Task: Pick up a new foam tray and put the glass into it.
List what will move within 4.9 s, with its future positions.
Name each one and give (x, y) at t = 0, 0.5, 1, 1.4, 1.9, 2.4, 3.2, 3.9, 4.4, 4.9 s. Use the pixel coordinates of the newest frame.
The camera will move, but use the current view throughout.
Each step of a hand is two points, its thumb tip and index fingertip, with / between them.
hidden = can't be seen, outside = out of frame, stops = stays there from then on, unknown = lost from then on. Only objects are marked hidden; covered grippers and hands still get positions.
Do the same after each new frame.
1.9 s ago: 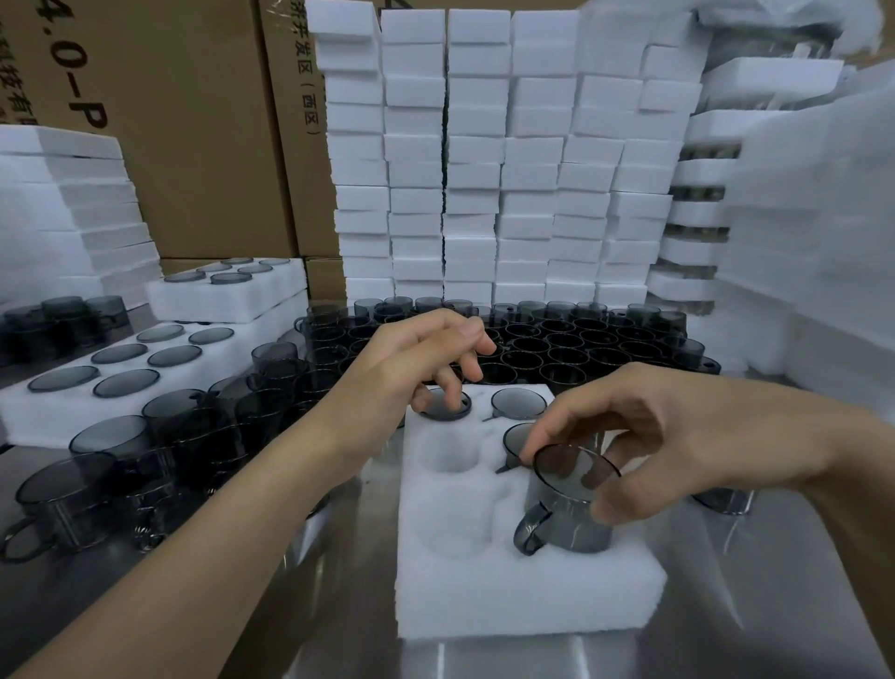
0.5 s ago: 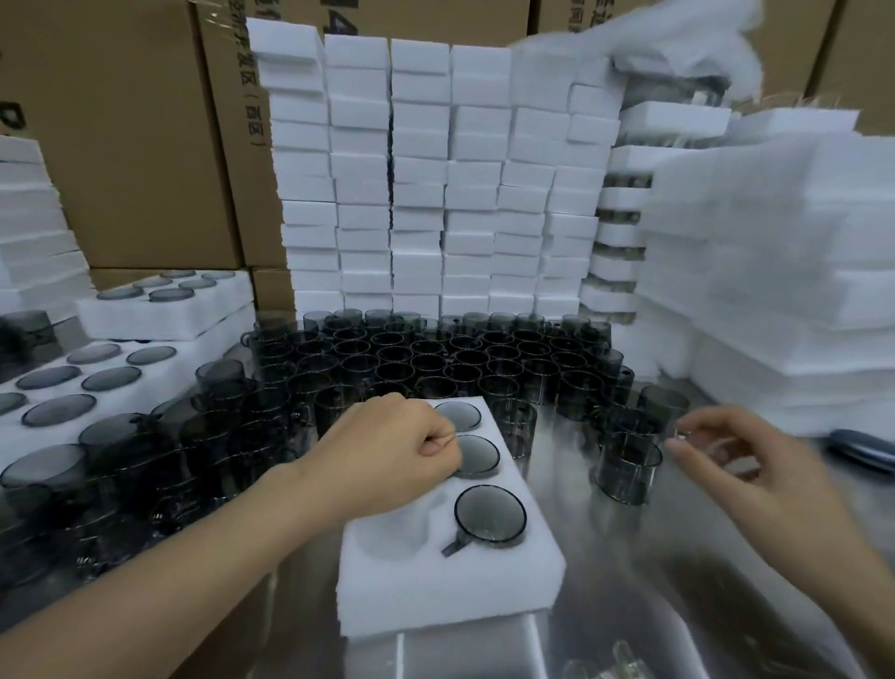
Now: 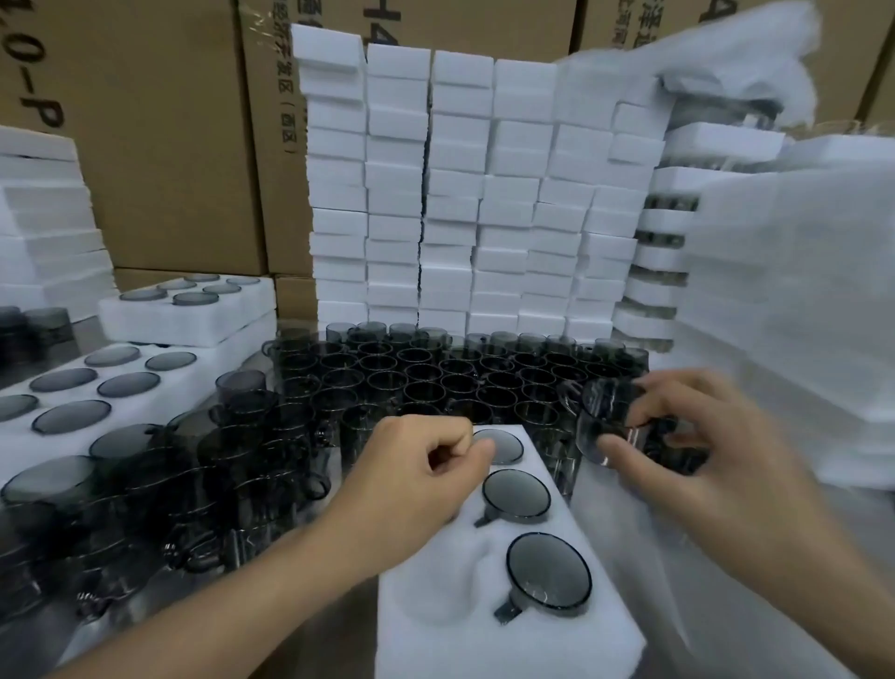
smoky glass mug: (610, 420) (485, 362) (509, 357) (483, 380) (456, 342) (462, 339) (495, 329) (492, 349) (431, 441) (431, 466)
left hand: (486, 445)/(438, 473) (462, 413)/(423, 314) (450, 419)/(445, 336) (466, 413)/(440, 319) (420, 324)/(474, 373) (425, 322)/(474, 332) (470, 368)/(442, 300) (470, 375)/(454, 309) (477, 458)/(433, 395) (474, 530)/(454, 448)
right hand: (598, 440)/(630, 442) (481, 405)/(524, 331) (498, 395)/(555, 320) (479, 420)/(492, 343) (502, 420)/(512, 338) (481, 430)/(494, 347) (533, 375)/(502, 343) (533, 363)/(450, 372) (515, 393)/(504, 400) (494, 440)/(480, 430)

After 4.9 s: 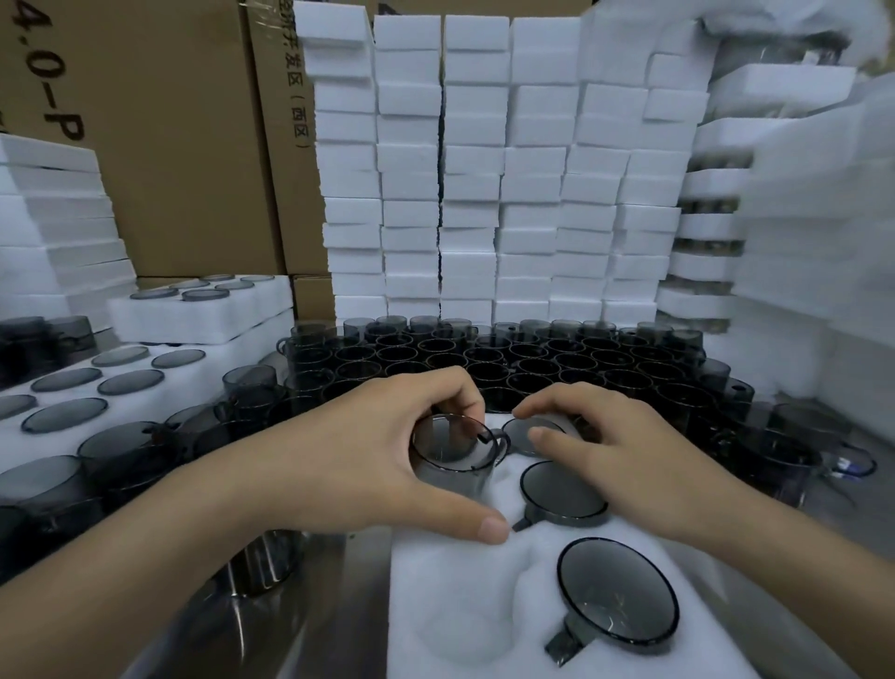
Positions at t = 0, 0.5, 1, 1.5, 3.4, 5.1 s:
smoky glass mug: (453, 455) (462, 462) (493, 506) hidden (458, 495) (458, 495)
smoky glass mug: hidden hidden hidden hidden (579, 237) (507, 279)
left hand: (511, 535)/(481, 435) (560, 509)/(548, 382) (609, 572)/(592, 407) (550, 503)/(453, 509) (582, 467)/(603, 214) (456, 284)/(586, 348)
right hand: (529, 427)/(513, 416) (531, 423)/(513, 412) (539, 422)/(516, 411) (606, 390)/(609, 409) (559, 358)/(670, 194) (563, 315)/(522, 302)

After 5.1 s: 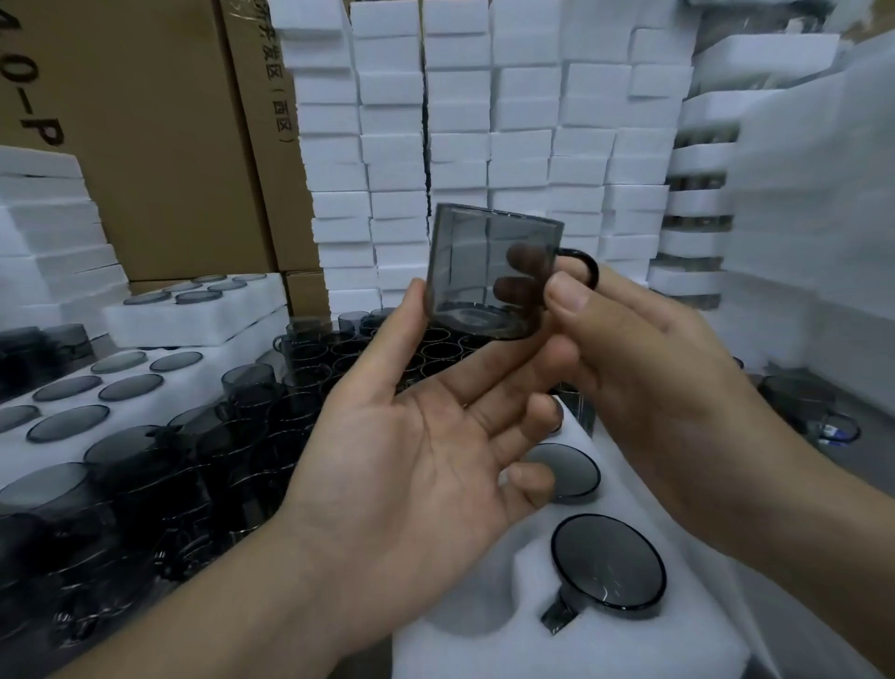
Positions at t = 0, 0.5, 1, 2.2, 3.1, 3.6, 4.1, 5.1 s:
white foam tray: (531, 553) (531, 553) (531, 553) (531, 553) (531, 553) (531, 553) (531, 553) (533, 464)
smoky glass mug: (607, 564) (607, 564) (607, 564) (607, 564) (607, 564) (607, 564) (607, 564) (662, 556)
smoky glass mug: (457, 480) (457, 480) (457, 480) (457, 480) (457, 480) (457, 480) (457, 480) (472, 440)
smoky glass mug: (489, 272) (511, 303) (518, 328) (478, 508) (507, 586) (509, 591) (471, 583) (508, 579)
left hand: (440, 279)/(569, 335) (476, 294)/(563, 342) (463, 297)/(532, 398) (532, 601)/(474, 483) (666, 672)/(622, 529) (667, 661)/(648, 526) (553, 476)/(551, 404) (530, 651)/(366, 422)
right hand: (542, 306)/(507, 292) (508, 337)/(505, 318) (497, 332)/(475, 292) (548, 392)/(523, 365) (544, 376)/(525, 367) (540, 379)/(524, 371) (530, 396)/(516, 394) (544, 379)/(540, 406)

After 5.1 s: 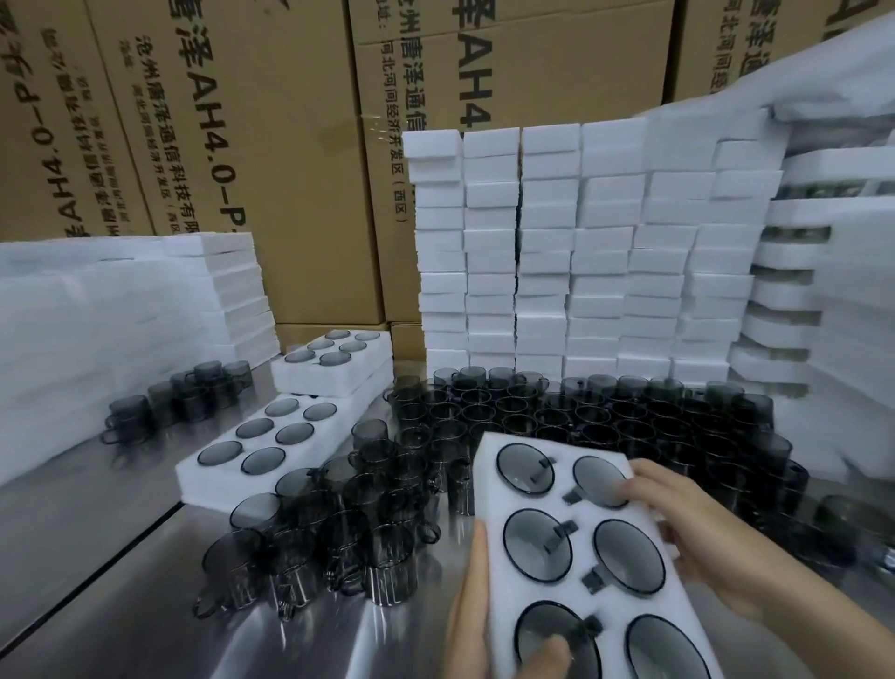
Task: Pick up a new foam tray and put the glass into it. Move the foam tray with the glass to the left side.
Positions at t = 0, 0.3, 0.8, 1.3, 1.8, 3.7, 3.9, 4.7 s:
white foam tray: (576, 574) (366, 413) (232, 405) (254, 405) (264, 410) (245, 415) stops
smoky glass mug: (666, 654) (381, 451) (214, 415) (250, 412) (259, 421) (266, 407) stops
smoky glass mug: (537, 545) (322, 386) (214, 371) (239, 376) (246, 385) (265, 371) stops
smoky glass mug: (555, 644) (295, 454) (168, 395) (200, 399) (211, 408) hidden hidden (206, 416)
left hand: outside/(468, 519) (298, 488)/(335, 394) (149, 409)/(185, 396) (189, 410)/(211, 391) (204, 418)/(216, 407) unknown
right hand: (600, 484)/(595, 505) (583, 525)/(567, 533) (577, 526)/(566, 532) (583, 525)/(567, 531) (590, 522)/(571, 528) unknown

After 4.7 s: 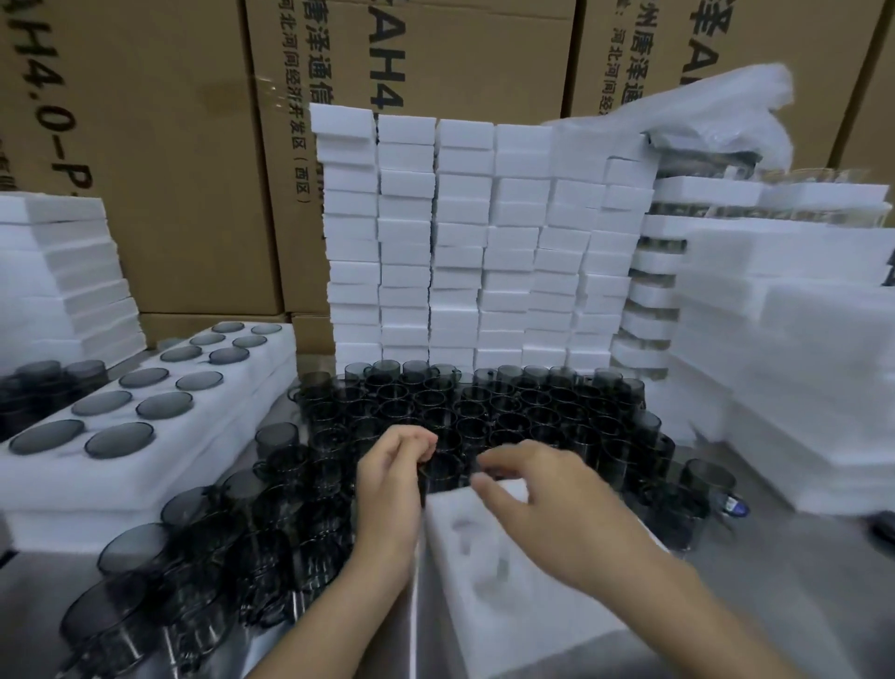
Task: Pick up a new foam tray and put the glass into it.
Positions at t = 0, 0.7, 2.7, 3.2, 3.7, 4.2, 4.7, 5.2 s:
white foam tray: (531, 581) (510, 563) (507, 532) stops
smoky glass mug: hidden hidden (512, 257) (483, 297) (485, 330) (518, 317) (498, 316) (487, 300)
left hand: (419, 444)/(437, 448) (463, 464)/(473, 469) (507, 317)/(483, 217) (490, 364)/(476, 268) (481, 388)/(467, 298) (490, 378)/(497, 288) (481, 366)/(499, 250) (481, 368)/(480, 245)
right hand: (470, 473)/(476, 454) (547, 495)/(547, 476) (498, 310)/(498, 274) (489, 341)/(491, 297) (505, 381)/(491, 290) (542, 255)/(519, 283) (557, 282)/(510, 274) (498, 358)/(501, 270)

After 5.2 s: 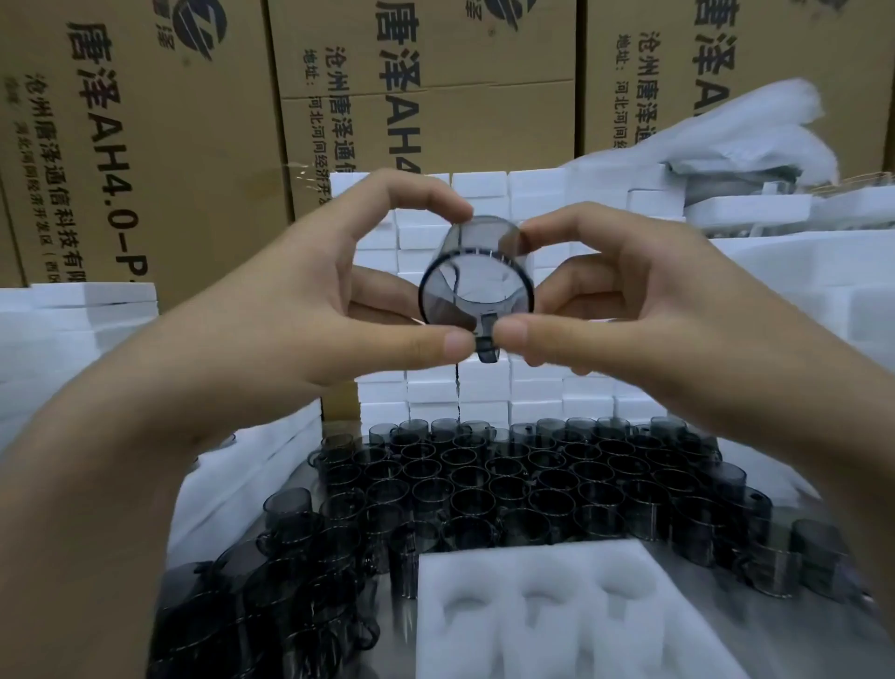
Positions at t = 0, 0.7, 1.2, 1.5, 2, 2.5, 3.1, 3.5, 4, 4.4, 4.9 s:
white foam tray: (559, 620) (559, 620) (559, 620) (559, 620) (559, 620) (559, 620) (559, 620) (557, 652) (560, 654) (560, 651) (551, 656)
smoky glass mug: (477, 280) (499, 291) (504, 285) (504, 281) (500, 300) (565, 369) (635, 528) (644, 587) (648, 611) (653, 627) (649, 637)
left hand: (476, 366)/(466, 222) (472, 352)/(473, 269) (488, 341)/(492, 241) (482, 344)/(483, 256) (481, 355)/(482, 268) (555, 417)/(550, 325) (537, 596)/(528, 583) (524, 588)/(505, 592) stops
right hand: (492, 344)/(494, 248) (518, 365)/(511, 258) (533, 335)/(517, 246) (519, 352)/(519, 264) (528, 351)/(511, 264) (562, 365)/(546, 334) (626, 530)/(628, 498) (598, 591)/(609, 527) (603, 652)/(654, 603) (627, 660)/(641, 596) outside/(651, 617)

